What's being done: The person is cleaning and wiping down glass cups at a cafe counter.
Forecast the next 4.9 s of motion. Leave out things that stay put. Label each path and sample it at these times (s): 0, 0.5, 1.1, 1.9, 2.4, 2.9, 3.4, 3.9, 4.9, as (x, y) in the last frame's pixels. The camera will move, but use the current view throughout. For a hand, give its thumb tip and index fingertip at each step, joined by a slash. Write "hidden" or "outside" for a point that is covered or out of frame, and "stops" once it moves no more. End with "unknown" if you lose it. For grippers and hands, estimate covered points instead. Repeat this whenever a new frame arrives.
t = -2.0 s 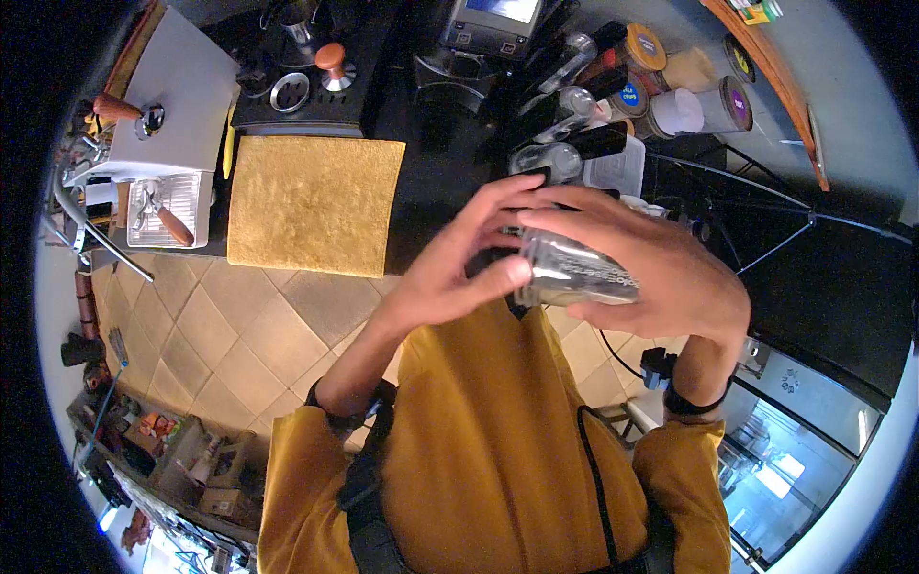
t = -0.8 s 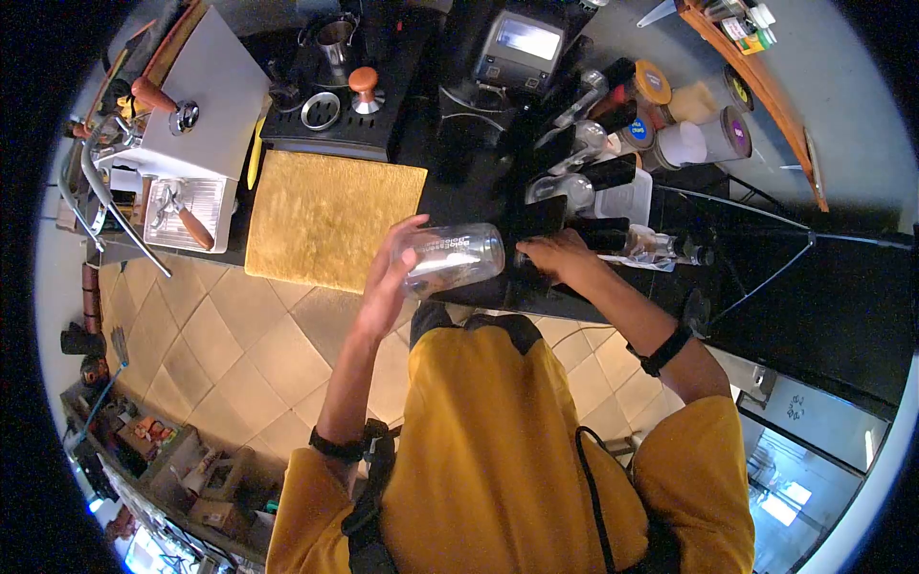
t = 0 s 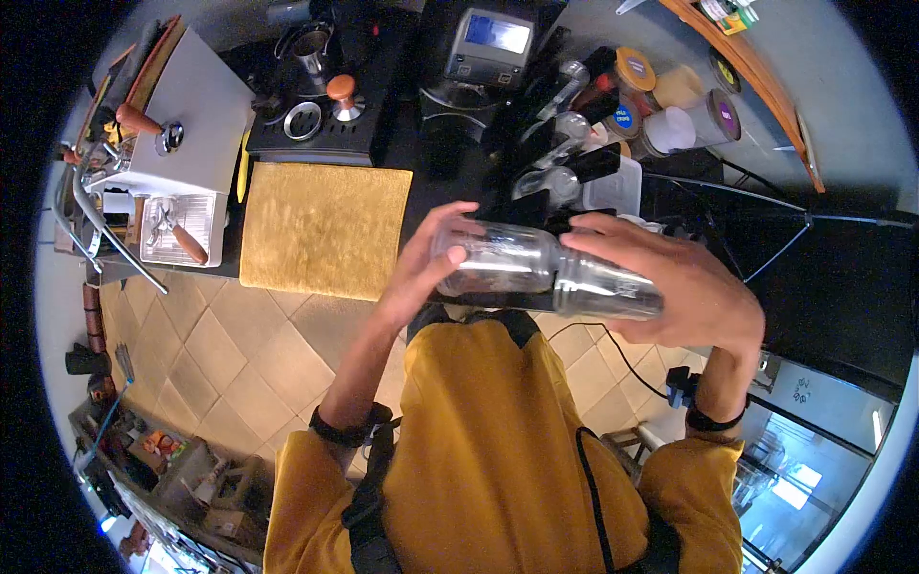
stack of clear plastic cups: (495, 263) (498, 273) (437, 246) (447, 237) (511, 267) (422, 239) (426, 234) (431, 222) (600, 320)
clear plastic cup: hidden hidden (518, 251) (620, 257) (533, 267) hidden hidden hidden hidden
clear plastic cup: hidden hidden hidden (540, 247) (540, 247) (540, 247) (516, 251) (574, 241) hidden
left hand: (464, 252)/(470, 208) (464, 272)/(475, 223) (391, 244)/(406, 211) (404, 230)/(416, 196) (490, 261)/(500, 210) (369, 243)/(391, 208) (377, 235)/(393, 198) (388, 217)/(400, 182) (597, 313)/(596, 249)
right hand: (619, 314)/(575, 230) (566, 253)/(558, 210) (520, 260)/(515, 246) (629, 283)/(595, 216) (541, 299)/(499, 229) (565, 250)/(557, 236) (517, 263)/(512, 238) (592, 278)/(580, 225) (634, 363)/(697, 279)

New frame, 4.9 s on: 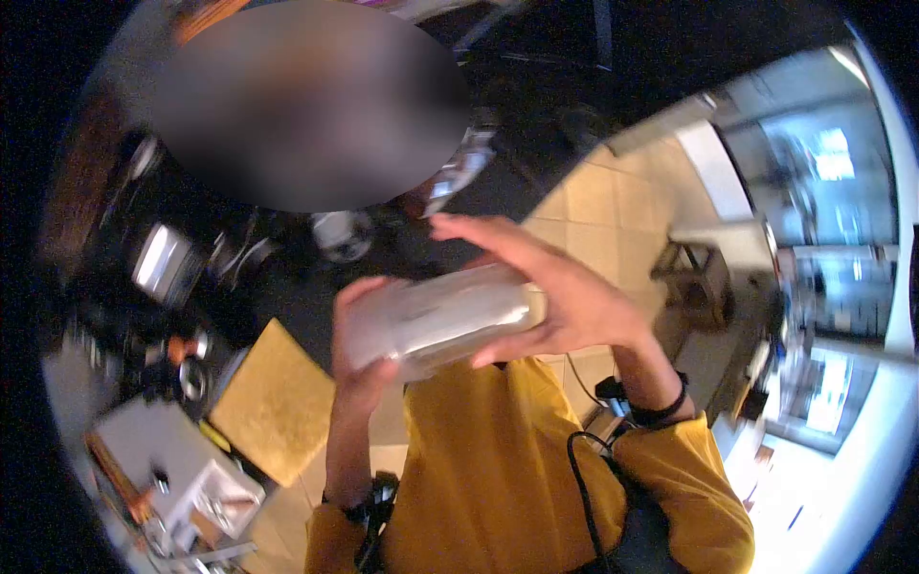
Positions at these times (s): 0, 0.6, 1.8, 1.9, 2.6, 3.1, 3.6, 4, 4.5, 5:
stack of clear plastic cups: (442, 319) (695, 373) (710, 477) (702, 486) (659, 520) (658, 519) (659, 519) (659, 519) hidden hidden
left hand: (395, 360)/(372, 275) (691, 367)/(680, 328) (717, 462)/(714, 461) (709, 473)/(707, 472) (663, 511)/(659, 510) (663, 510)/(658, 508) (687, 483)/(682, 483) (695, 402)/(691, 402) (595, 375)/(590, 377) (509, 484)/(506, 484)
right hand: (477, 359)/(442, 223) (690, 408)/(692, 360) (713, 469)/(707, 469) (705, 478)/(700, 479) (663, 515)/(659, 526) (659, 513)/(657, 525) (641, 512)/(636, 520) (644, 481)/(645, 481) (647, 430)/(644, 434) (620, 400)/(618, 400)

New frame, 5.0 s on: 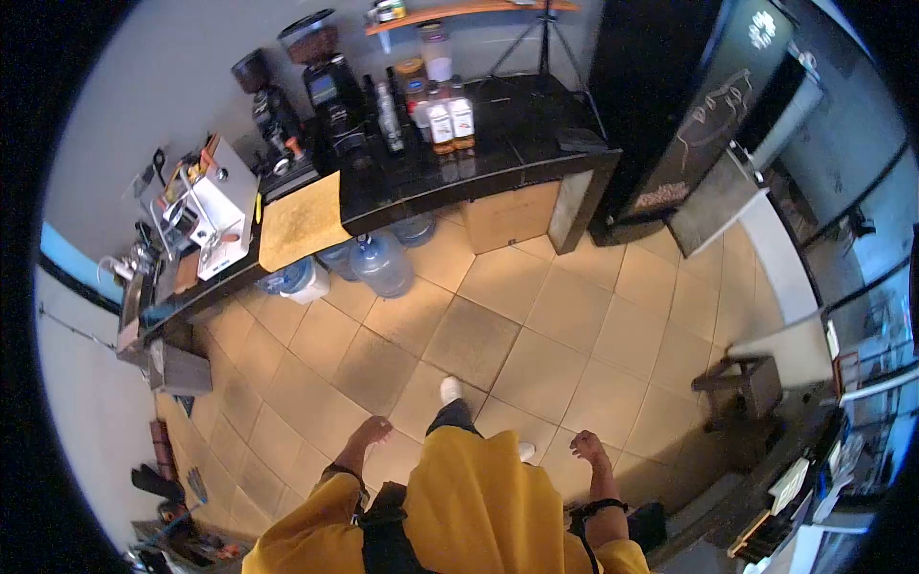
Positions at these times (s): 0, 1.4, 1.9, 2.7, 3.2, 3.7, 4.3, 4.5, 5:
stack of clear plastic cups: hidden (365, 103) (375, 124) (378, 120) (391, 143) (388, 138) (387, 139) (383, 131) (352, 79)
left hand: (392, 424)/(391, 429) (357, 176)/(363, 171) (379, 160)/(383, 151) (365, 154)/(370, 145) (377, 162)/(386, 151) (376, 164)/(383, 150) (376, 164)/(383, 152) (372, 162)/(379, 151) (339, 119)/(344, 112)
right hand: (573, 439)/(572, 441) (391, 104)/(388, 101) (377, 125)/(380, 122) (384, 120)/(386, 114) (395, 146)/(397, 141) (394, 136)/(389, 139) (394, 137)/(390, 141) (390, 130)/(386, 133) (361, 84)/(353, 80)

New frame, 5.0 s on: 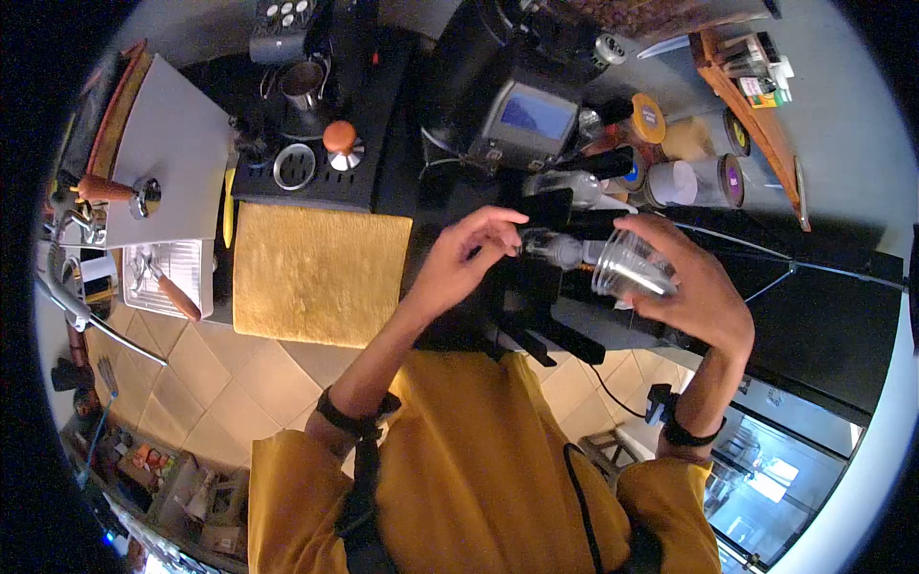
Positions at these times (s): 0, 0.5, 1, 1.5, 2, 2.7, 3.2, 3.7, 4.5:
stack of clear plastic cups: (632, 268) (492, 251) (436, 253) (439, 261) (464, 252) (504, 273) (450, 258) (452, 265) (457, 264)
clear plastic cup: (554, 248) (554, 248) (529, 245) (532, 243) (642, 268) hidden hidden hidden hidden
left hand: (509, 247)/(524, 219) (432, 234)/(458, 191) (356, 234)/(409, 215) (367, 238)/(416, 222) (411, 226)/(441, 211) (461, 253)/(475, 221) (402, 243)/(418, 216) (407, 252)/(420, 224) (416, 251)/(427, 223)
right hand: (633, 299)/(620, 223) (579, 241)/(571, 188) (538, 249)/(531, 226) (538, 261)/(520, 232) (638, 297)/(617, 227) (552, 248)/(535, 202) (536, 250)/(537, 238) (527, 258)/(520, 240) (555, 264)/(531, 235)

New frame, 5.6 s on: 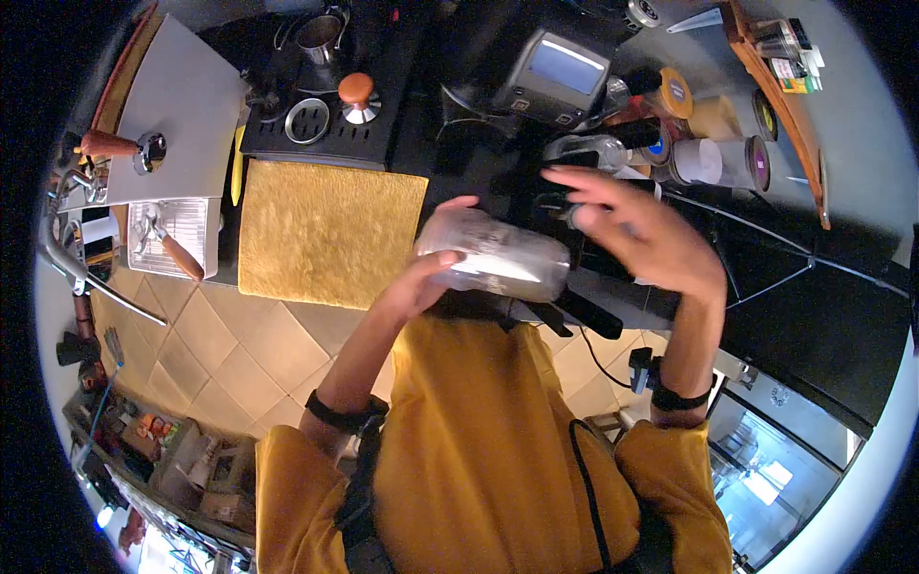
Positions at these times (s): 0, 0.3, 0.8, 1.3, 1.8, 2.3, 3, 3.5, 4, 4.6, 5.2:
stack of clear plastic cups: (495, 255) (441, 235) (441, 234) (448, 232) hidden hidden (486, 225) (508, 235) (546, 268) (646, 444) (596, 541)
clear plastic cup: (560, 211) (560, 211) (545, 208) (544, 209) (548, 209) (547, 209) (627, 239) (639, 306) hidden hidden hidden
left hand: (455, 259)/(470, 202) (394, 240)/(410, 197) (400, 241)/(409, 193) (409, 238)/(418, 190) unknown
right hand: (577, 228)/(547, 184) (587, 217)/(573, 194) (550, 223)/(535, 202) (556, 223)/(536, 199) (540, 217)/(540, 205) (553, 222)/(540, 205) (623, 262)/(605, 200) (613, 314)/(583, 226) (560, 324)/(563, 217) (624, 512)/(662, 426) (582, 555)/(606, 549)

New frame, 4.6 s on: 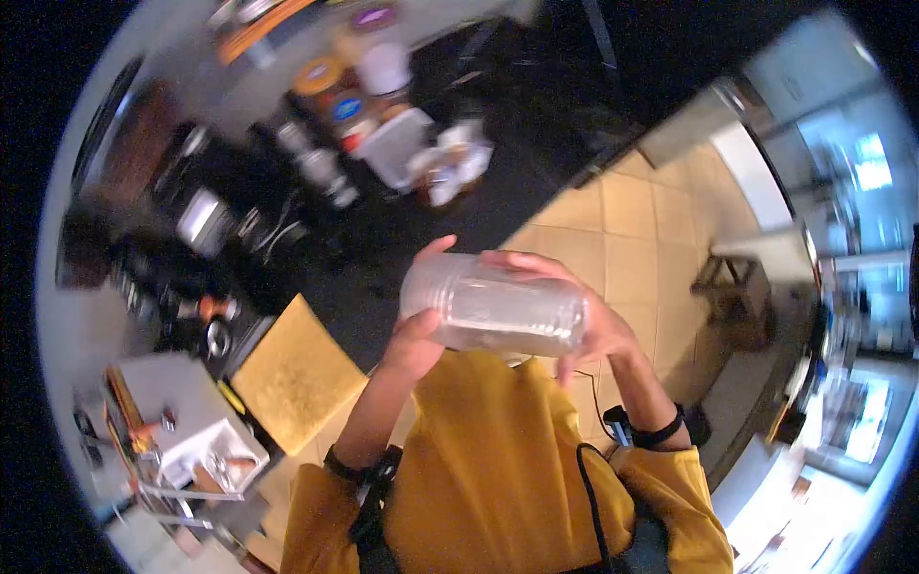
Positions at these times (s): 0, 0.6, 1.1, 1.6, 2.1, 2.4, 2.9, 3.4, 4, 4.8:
stack of clear plastic cups: (492, 306) (737, 408) (735, 468) (705, 531) (665, 573) (663, 572) (666, 565) (664, 562) (665, 563) hidden
left hand: (438, 331)/(451, 251) (739, 369)/(731, 362) (746, 440)/(735, 442) (720, 514)/(707, 516) (679, 558)/(672, 555) (680, 554)/(675, 551) (675, 540)/(683, 529) (675, 538)/(682, 528) (690, 499)/(686, 495) (456, 472)/(452, 474)
right hand: (574, 399)/(506, 267) (730, 438)/(760, 405) (739, 471)/(743, 467) (714, 521)/(705, 532) (670, 567)/(663, 568) (666, 565)/(659, 573) (665, 556)/(663, 568) (665, 554)/(657, 567) (652, 540)/(652, 540) (633, 418)/(632, 420)

